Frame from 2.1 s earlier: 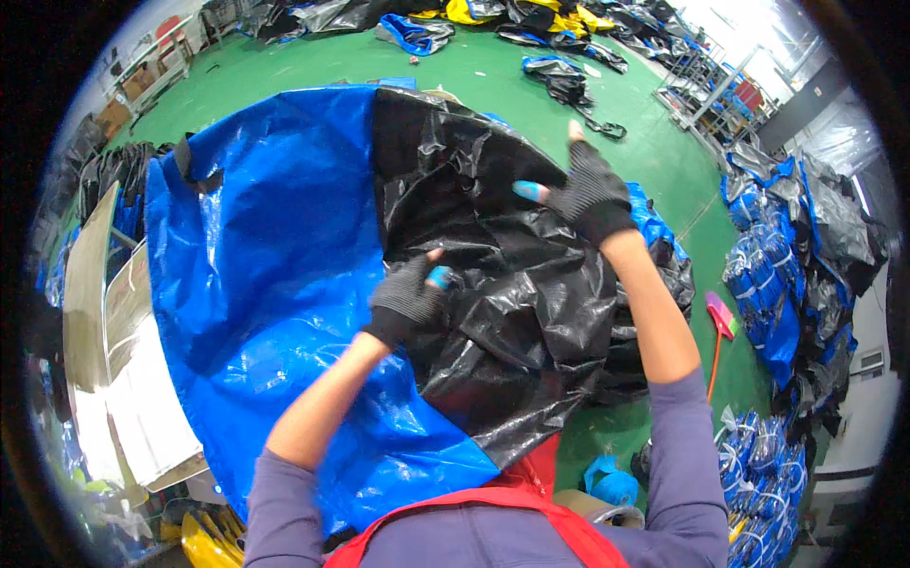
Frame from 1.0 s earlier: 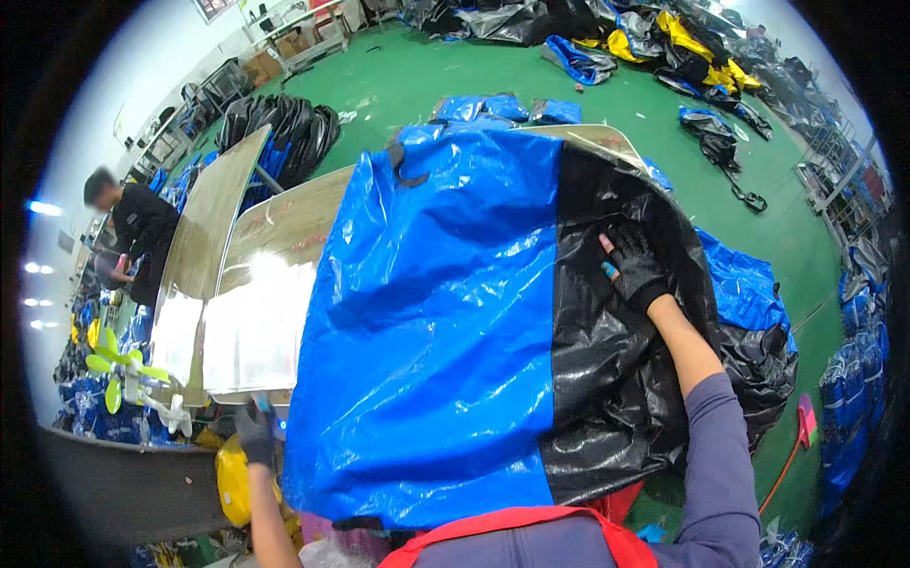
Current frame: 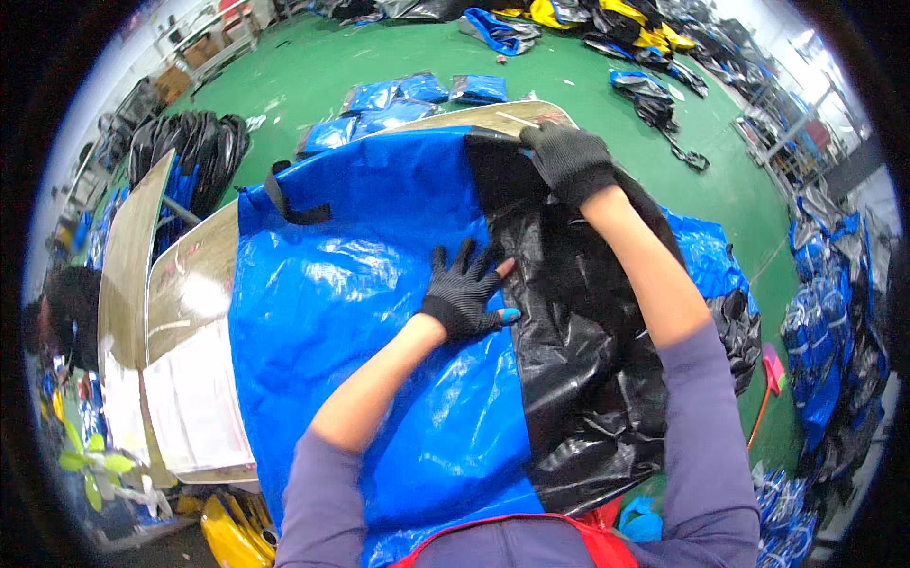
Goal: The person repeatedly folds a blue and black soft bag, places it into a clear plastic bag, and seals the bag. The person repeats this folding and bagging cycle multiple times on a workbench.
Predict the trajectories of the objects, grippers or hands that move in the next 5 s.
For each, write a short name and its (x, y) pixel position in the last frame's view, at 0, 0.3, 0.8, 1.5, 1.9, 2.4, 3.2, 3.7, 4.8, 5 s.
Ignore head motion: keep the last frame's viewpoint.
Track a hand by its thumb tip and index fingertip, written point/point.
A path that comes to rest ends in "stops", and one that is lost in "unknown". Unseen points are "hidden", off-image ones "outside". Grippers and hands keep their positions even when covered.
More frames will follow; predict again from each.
blue and black soft bag: (455, 327) (462, 376) (476, 386) (512, 389) (451, 369) (391, 373) (452, 351) (430, 346) (469, 351) (450, 350)
left hand: (502, 310)/(501, 254) (395, 303)/(387, 271) (298, 316)/(283, 271) (559, 404)/(587, 350) (563, 351)/(577, 308) (590, 371)/(602, 338) (268, 449)/(253, 433) (378, 363)/(371, 337) (499, 374)/(511, 351) (365, 388)/(379, 377)
right hand: (539, 153)/(527, 135) (588, 324)/(557, 309) (577, 316)/(561, 281) (639, 478)/(634, 468) (580, 317)/(580, 305) (596, 316)/(601, 304) (593, 316)/(608, 311) (608, 317)/(613, 269) (555, 267)/(568, 261) (579, 263)/(590, 260)

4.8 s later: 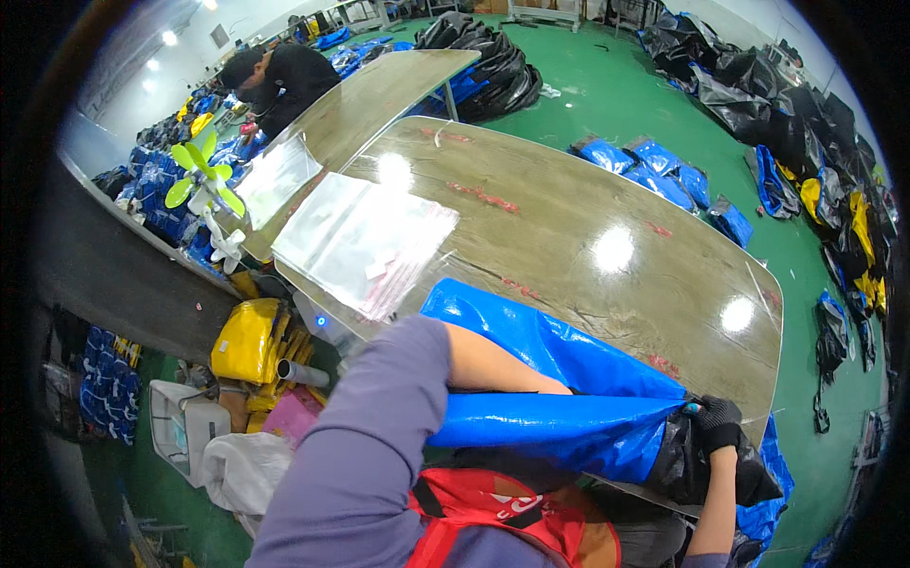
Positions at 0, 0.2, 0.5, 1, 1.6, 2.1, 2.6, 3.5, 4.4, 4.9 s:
blue and black soft bag: (590, 405) (584, 392) (581, 386) (604, 395) (629, 424) (650, 427) (617, 391) (570, 387) (648, 432) (648, 418)
left hand: (598, 439)/(617, 432) (511, 358)/(524, 361) (431, 362)/(434, 296) (466, 282)/(452, 267) (623, 445)/(658, 400) (669, 471)/(703, 431) (675, 474)/(691, 462) (464, 292)/(442, 257) (634, 486)/(681, 457) (638, 476)/(666, 458)
right hand: (693, 405)/(703, 408) (707, 417)/(713, 422) (708, 411)/(714, 422) (704, 416)/(709, 428) (693, 415)/(704, 423) (746, 485)/(773, 487) (660, 443)/(699, 412) (559, 367)/(601, 335) (556, 436)/(566, 412) (679, 347)/(692, 332)

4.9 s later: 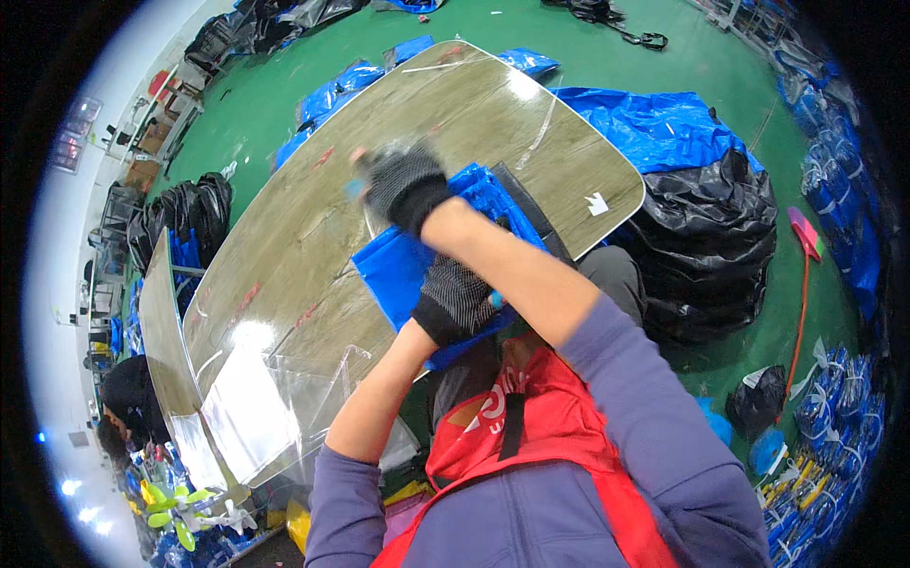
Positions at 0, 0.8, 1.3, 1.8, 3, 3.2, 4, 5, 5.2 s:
blue and black soft bag: (448, 256) (462, 285) (503, 250) (502, 348) (535, 324) (537, 323) (453, 409) (459, 406) (473, 403)
clear plastic bag with label: (316, 405) (316, 405) (316, 405) (316, 405) (351, 304) (355, 300) (358, 330) (378, 305) (399, 286)
left hand: (507, 288)/(512, 246) (468, 239)/(466, 212) (402, 309)/(445, 281) (397, 342)/(368, 327) (412, 330)/(397, 322) (411, 323)/(402, 318) (405, 350)/(403, 340) (361, 369)/(336, 359) (368, 363)/(347, 354)
right hand: (386, 201)/(386, 178) (468, 272)/(453, 235) (568, 281)/(569, 244) (549, 353)/(542, 311) (586, 295)/(574, 287) (582, 297)/(575, 287) (503, 389)/(491, 372) (477, 310)/(485, 306) (514, 316)/(518, 309)

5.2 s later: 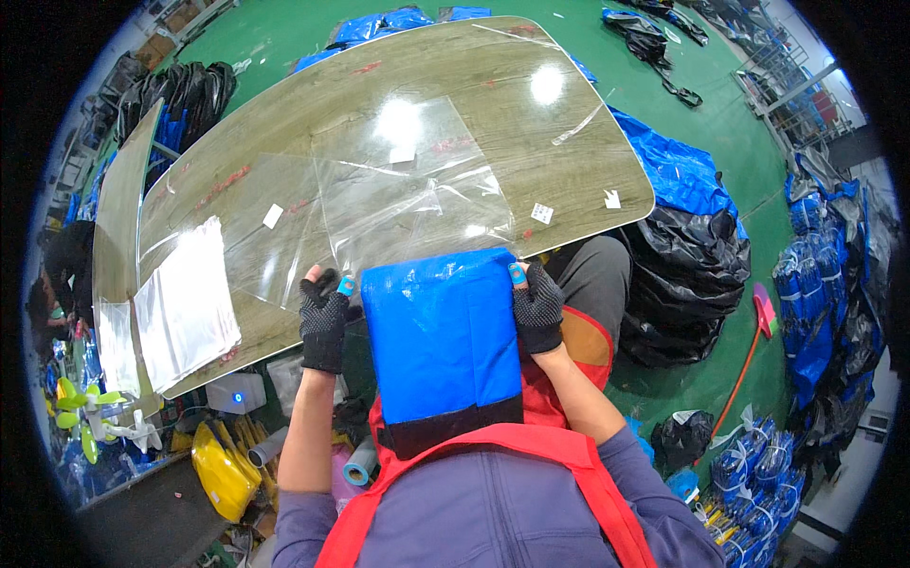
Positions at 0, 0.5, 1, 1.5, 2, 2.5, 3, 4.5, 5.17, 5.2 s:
blue and black soft bag: (444, 348) (455, 349) (455, 349) (486, 335) (489, 318) (467, 323) (458, 342) (470, 362) (515, 379) (510, 369)
clear plastic bag with label: (415, 202) (439, 209) (472, 218) (499, 215) (479, 238) (462, 258) (462, 289) (467, 345) (514, 390) (512, 382)
left hand: (343, 278)/(318, 265) (391, 295)/(381, 281) (401, 295)/(390, 290) (399, 313)/(393, 291) (429, 313)/(418, 289) (434, 327)/(419, 294) (442, 358)/(429, 315) (418, 360)/(415, 342) (427, 364)/(438, 331) (428, 346)/(439, 316)
right hand: (514, 270)/(514, 267) (532, 294)/(529, 299) (536, 315)/(526, 300) (535, 353)/(531, 314) (531, 376)/(534, 337) (515, 397)/(509, 361) (520, 387)/(512, 328) (523, 383)/(509, 347) (577, 295)/(547, 262) (580, 280)/(552, 247)

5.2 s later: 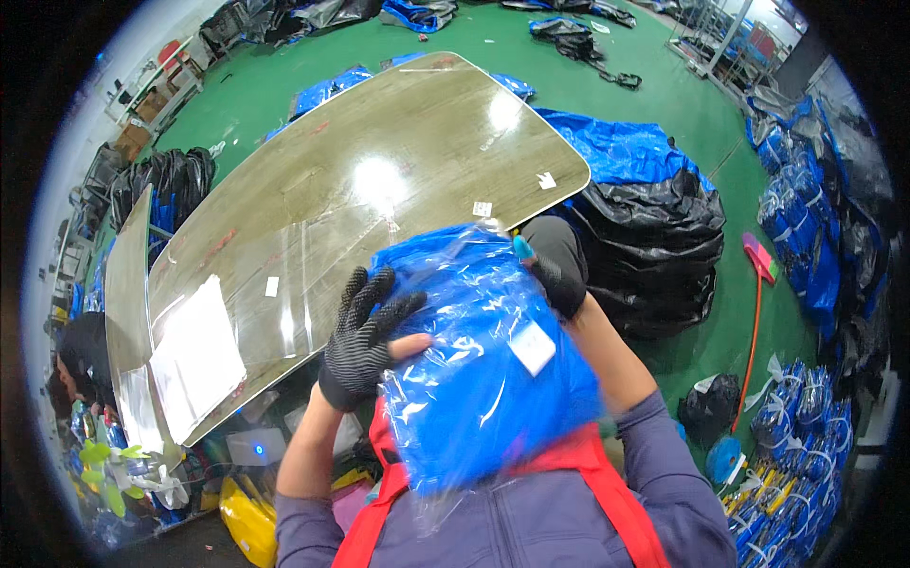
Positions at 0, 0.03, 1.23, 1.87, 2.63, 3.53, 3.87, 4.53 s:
blue and black soft bag: (483, 355) (476, 346) (442, 342) (446, 303) (427, 320) (407, 303) (431, 341) (415, 332)
clear plastic bag with label: (481, 362) (476, 353) (442, 342) (441, 289) (426, 301) (398, 276) (419, 317) (408, 310)
left hand: (401, 357)/(403, 324) (399, 340)/(399, 308) (346, 279)/(351, 287) (357, 159)/(366, 140) (347, 247)/(362, 254) (273, 210)/(304, 220) (321, 240)/(345, 241) (314, 239)/(336, 236)
right hand: (518, 261)/(491, 245) (515, 247)/(491, 230) (505, 244)/(495, 249) (433, 152)/(419, 160) (473, 250)/(465, 235) (473, 161)/(480, 147) (446, 191)/(436, 175) (339, 233)/(327, 231)

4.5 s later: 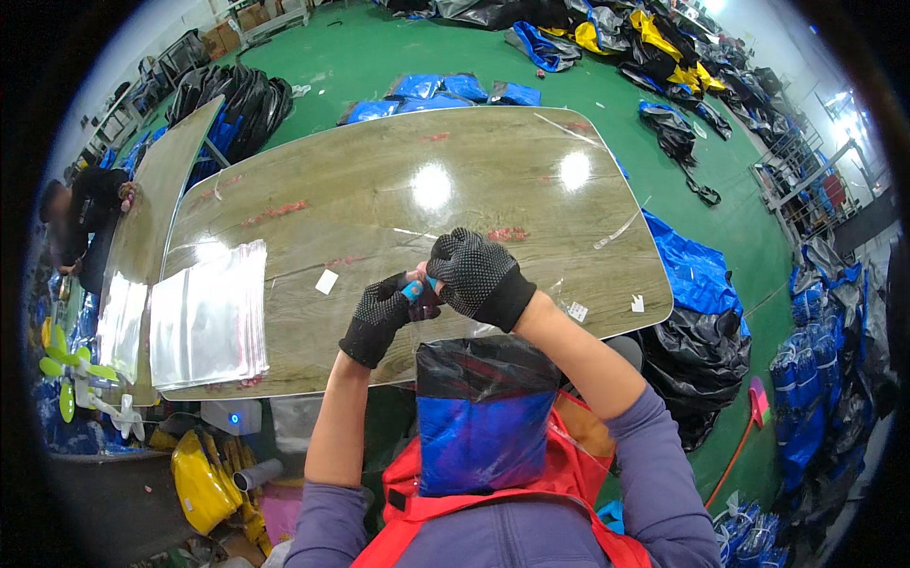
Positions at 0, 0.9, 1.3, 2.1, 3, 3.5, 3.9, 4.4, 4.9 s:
blue and black soft bag: (483, 415) (478, 412) (484, 418) (450, 406) hidden hidden hidden hidden hidden
clear plastic bag with label: (483, 390) (478, 384) (485, 412) (452, 397) hidden hidden hidden hidden hidden
blue and black soft bag: (697, 310) (697, 310) (697, 310) (693, 314) (516, 301) (462, 310) (475, 294) (463, 289) (465, 289)
left hand: (412, 277)/(430, 278) (399, 279)/(414, 279) (397, 368)/(416, 359) (396, 356)/(391, 314) (276, 263)/(285, 225) (316, 373)/(298, 363) (254, 373)/(265, 371) (560, 331)/(575, 289) (548, 283)/(551, 275)
right hand: (440, 281)/(426, 271) (550, 265)/(537, 264) (565, 370)/(550, 356) (668, 317)/(677, 308) (577, 446)/(568, 430) (585, 248)/(597, 249) (668, 250)/(664, 264) (619, 324)/(612, 319) (587, 309)/(589, 319)

